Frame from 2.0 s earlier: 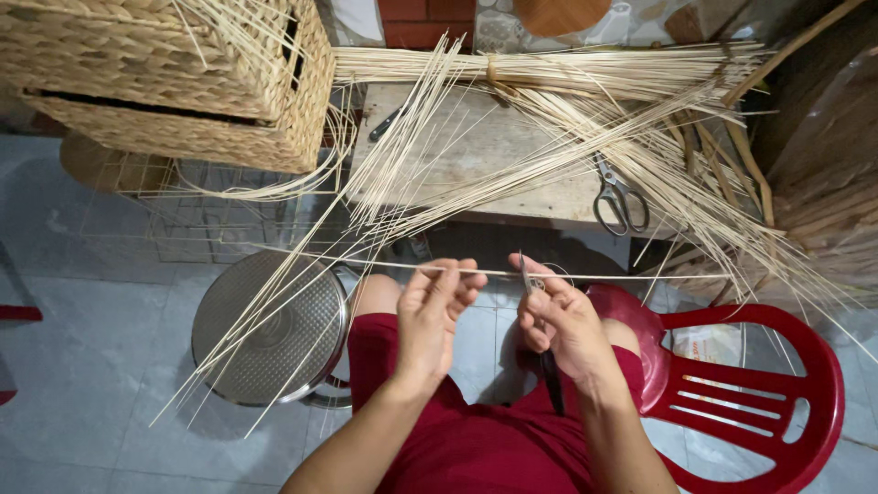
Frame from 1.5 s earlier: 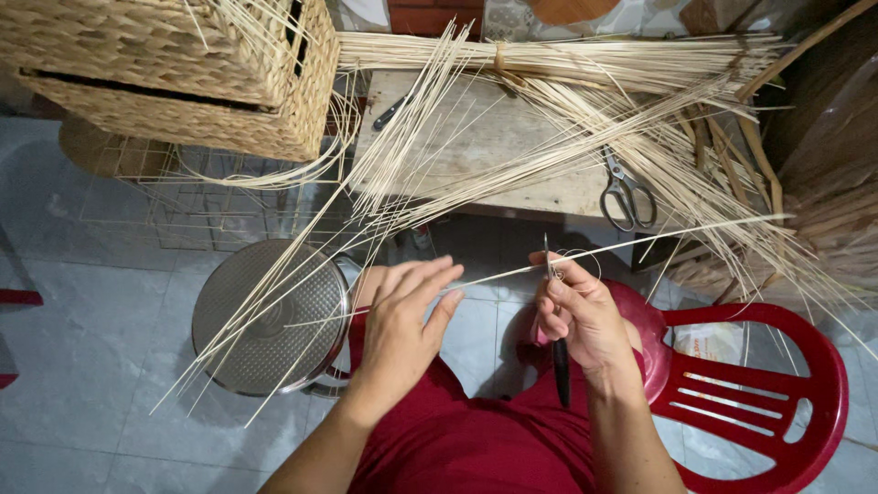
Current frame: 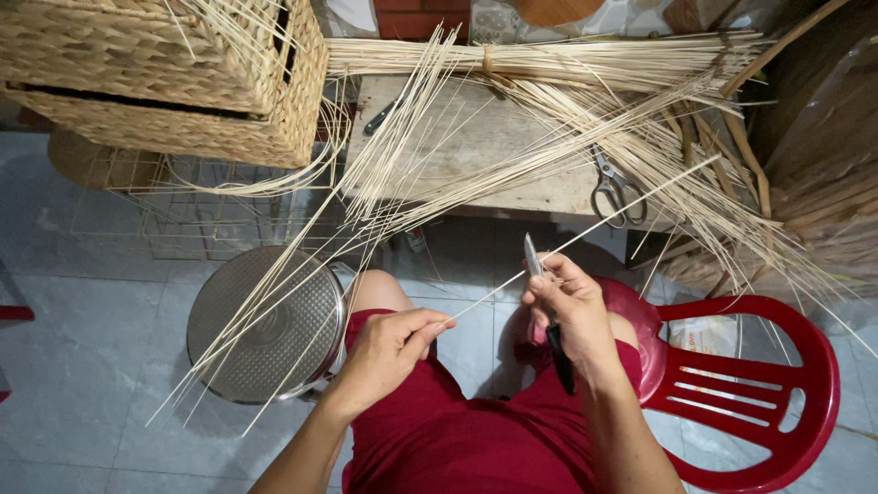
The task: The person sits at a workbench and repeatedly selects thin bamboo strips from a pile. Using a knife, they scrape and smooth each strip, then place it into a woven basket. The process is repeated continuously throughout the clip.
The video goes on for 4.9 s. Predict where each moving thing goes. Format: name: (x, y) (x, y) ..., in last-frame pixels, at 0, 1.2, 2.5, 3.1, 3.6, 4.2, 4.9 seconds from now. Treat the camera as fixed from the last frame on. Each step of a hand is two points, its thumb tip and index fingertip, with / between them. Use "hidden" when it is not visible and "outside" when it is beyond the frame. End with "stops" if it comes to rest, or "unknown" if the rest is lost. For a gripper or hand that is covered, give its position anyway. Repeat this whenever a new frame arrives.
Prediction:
black-handled knife: (550, 318) (534, 323) (589, 307) (505, 333) (518, 330) (534, 332) (533, 333)
thin bamboo strip: (528, 273) (472, 311) (377, 302) (455, 281) (479, 282) (334, 333) hidden
left hand: (440, 326)/(450, 321) (452, 326)/(462, 319) (372, 310)/(389, 292) (458, 279)/(462, 250) (464, 292)/(472, 285) (354, 270)/(338, 262) (327, 258)/(326, 254)
right hand: (533, 281)/(529, 268) (521, 285)/(517, 273) (584, 259)/(585, 233) (485, 310)/(489, 258) (506, 295)/(501, 263) (526, 292)/(522, 261) (524, 295)/(519, 263)

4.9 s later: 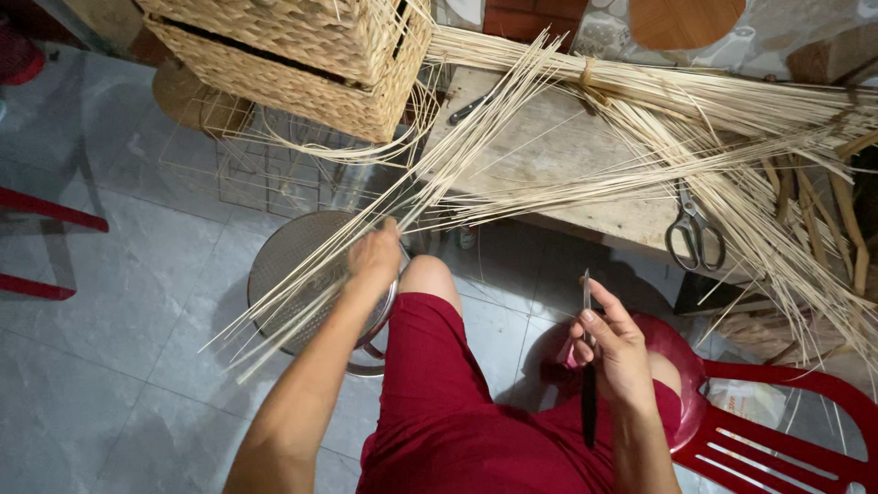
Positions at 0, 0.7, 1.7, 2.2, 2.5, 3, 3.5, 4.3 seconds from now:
black-handled knife: (589, 357) (583, 364) (570, 378) (570, 386) (567, 385) (567, 385) (568, 381) (594, 343)
thin bamboo strip: hidden hidden hidden hidden hidden (547, 194) (481, 160) (604, 291)
small bunch of long bamboo strips: (350, 254) (350, 244) (365, 236) stops
left hand: (391, 237)/(389, 234) (396, 222)/(393, 202) (550, 299)/(571, 285) (443, 245)/(434, 237) (433, 244)/(431, 247) (427, 263)/(433, 258) (398, 292)/(409, 287) (460, 368)/(469, 368)
right hand: (588, 316)/(587, 283) (581, 319)/(579, 289) (575, 326)/(560, 315) (566, 356)/(552, 343) (563, 356)/(548, 343) (564, 351)/(548, 341) (564, 346)/(550, 340) (589, 316)/(578, 290)

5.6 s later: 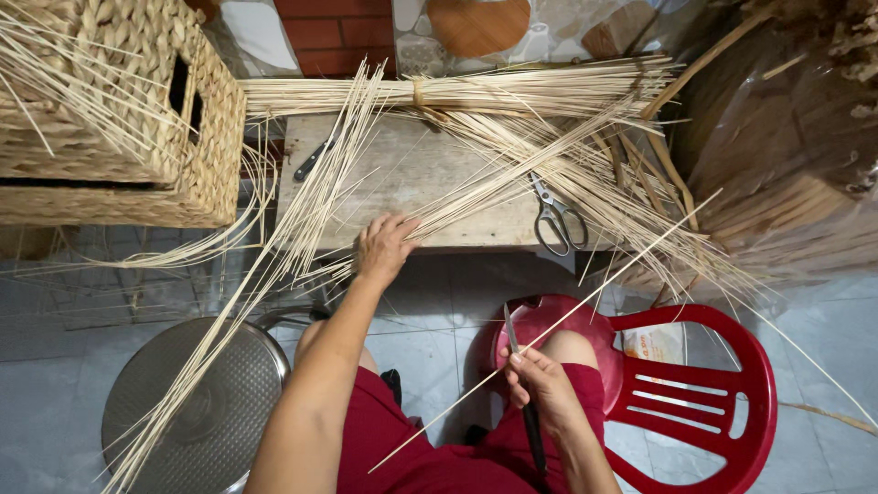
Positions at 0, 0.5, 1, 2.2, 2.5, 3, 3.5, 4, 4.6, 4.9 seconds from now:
black-handled knife: (524, 387) (526, 384) (523, 334) (534, 405) (508, 420) (502, 420) (499, 426) (497, 426) (489, 419) (486, 430)
thin bamboo strip: (549, 331) (547, 331) (564, 244) (506, 341) (491, 345) (487, 348) (483, 353) (479, 353) (466, 340) (460, 351)
loose bunch of bamboo strips: (483, 191) (479, 184) (460, 193) stops
left hand: (415, 244)/(416, 221) (406, 230)/(406, 211) (490, 249)/(493, 225) (463, 326)/(473, 306) (474, 359)/(483, 338) (481, 370)/(484, 351) (484, 375)/(485, 351) (478, 380)/(481, 357) (449, 361)/(454, 334) (447, 367)/(447, 342)
right hand: (516, 356)/(503, 355) (517, 354)/(506, 354) (511, 335)/(507, 333) (540, 387)/(515, 343) (514, 403)/(505, 332) (510, 405)/(503, 343) (507, 408)/(501, 345) (504, 408)/(498, 346) (489, 388)/(479, 335) (484, 390)/(475, 338)

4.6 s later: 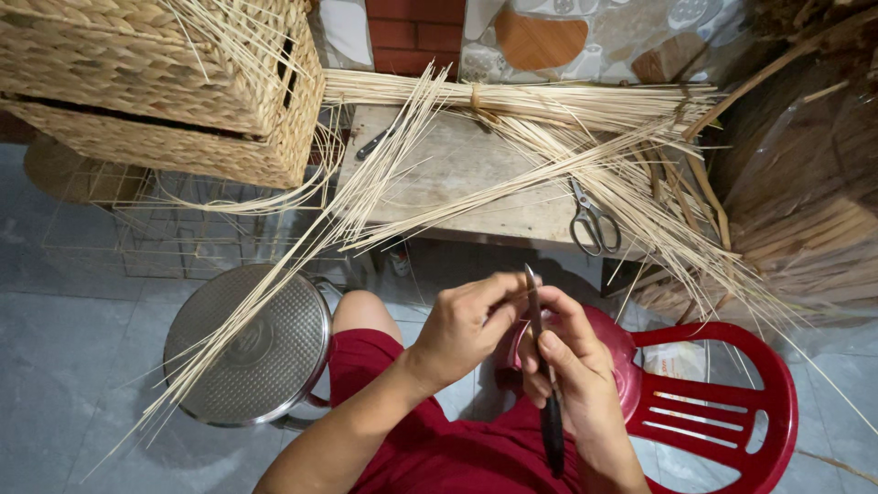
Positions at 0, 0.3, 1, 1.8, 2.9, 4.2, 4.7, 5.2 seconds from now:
black-handled knife: (543, 364) (540, 375) (517, 368) (504, 380) (519, 367) (511, 336) (527, 349) (635, 354)
thin bamboo strip: (532, 288) (528, 295) (488, 280) (485, 206) (502, 287) (494, 231) (508, 239) (576, 266)
thin split-off bamboo strip: hidden hidden hidden (467, 147) hidden (490, 211) (489, 273) (469, 280)
left hand: (520, 300)/(528, 275) (522, 298)/(528, 274) (507, 267)/(497, 220) (488, 211)/(494, 206) (507, 288)/(511, 285) (492, 268)/(493, 255) (476, 255)/(486, 248) (502, 282)/(502, 275)
right hand: (547, 336)/(539, 293) (541, 338)/(535, 295) (504, 324)/(494, 298) (487, 339)/(477, 328) (501, 320)/(491, 309) (493, 303)/(488, 304) (501, 330)/(498, 338) (627, 326)/(617, 327)

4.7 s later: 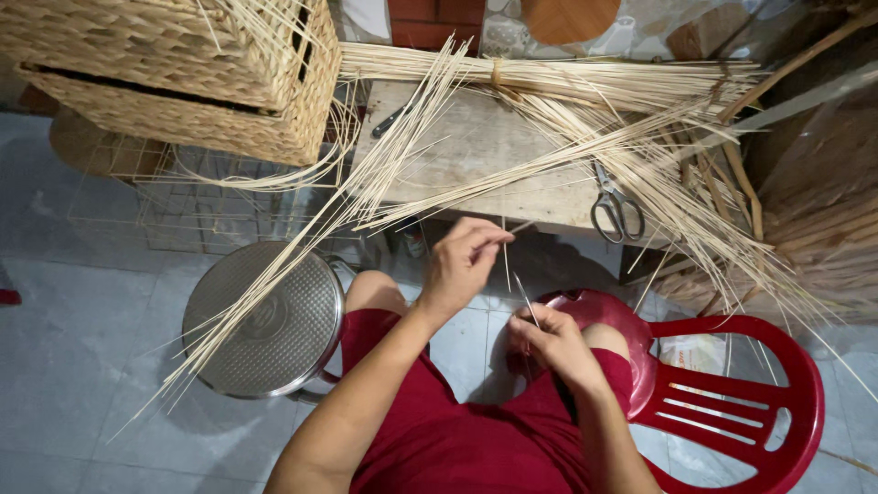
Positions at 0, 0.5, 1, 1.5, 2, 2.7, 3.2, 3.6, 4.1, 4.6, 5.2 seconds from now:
black-handled knife: (545, 343) (654, 352) (604, 348) (528, 281) (551, 174) stops
dark-handled scissors: (610, 200) (610, 200) (610, 200) (610, 200) (610, 200) (602, 206) (602, 283) (581, 294) (575, 291) (630, 203) (623, 197)
thin bamboo strip: (528, 226) (599, 257) (503, 219) (452, 222) (452, 230) (463, 242) (482, 262) (502, 286) (455, 267) (423, 241) (430, 237)
thin split-off bamboo strip: (506, 261) (485, 268) (449, 247) (418, 228) (432, 208) (443, 216) (469, 234) (503, 252) (459, 248) (419, 235) (414, 221)
left hand: (494, 243)/(505, 235) (520, 272)/(521, 264) (461, 259)/(461, 261) (408, 284)/(411, 286) (403, 295)/(405, 299) (415, 302)/(417, 305) (426, 312)/(428, 315) (428, 328)/(428, 334) (413, 321)/(418, 324) (402, 308)/(407, 306) (427, 257)/(428, 248)
right hand: (516, 320)/(513, 327) (649, 321)/(639, 321) (615, 302)/(592, 298) (522, 286)/(525, 259) (554, 191)/(560, 164) (612, 233)/(625, 211) (594, 289)/(585, 272) (574, 302)/(562, 299) (567, 297)/(567, 285) (617, 218)/(642, 208) (497, 259)/(490, 263)

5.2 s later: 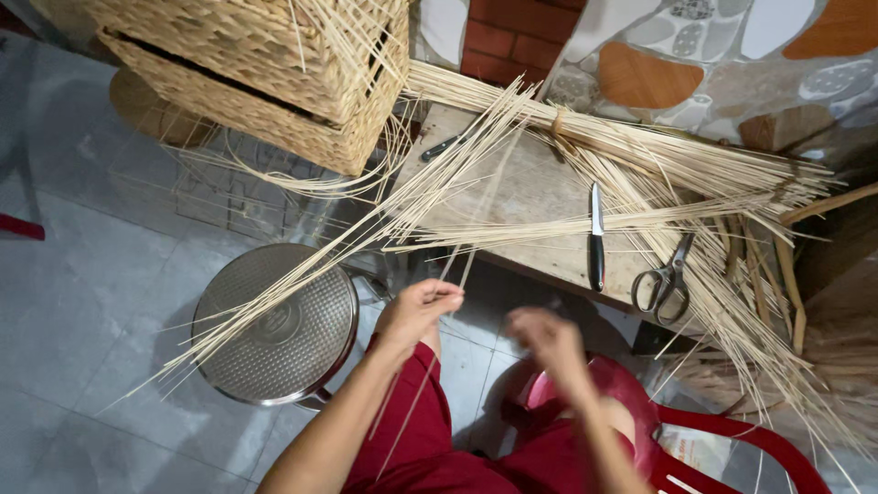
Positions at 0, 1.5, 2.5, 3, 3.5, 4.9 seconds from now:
black-handled knife: (595, 236) (595, 236) (569, 328) (551, 393) (527, 391) (521, 407)
thin bamboo strip: (462, 281) (409, 221) (506, 236) (561, 285) (626, 324) (553, 353)
left hand: (456, 302)/(459, 291) (399, 295)/(414, 286) (425, 317)/(430, 315) (430, 352)/(439, 351) (449, 389)/(460, 379) (472, 390)/(478, 388)
right hand: (527, 319)/(518, 320) (511, 196)/(515, 186) (569, 347)/(566, 321) (552, 390)/(542, 352) (522, 385)/(513, 345) (518, 397)/(504, 363)

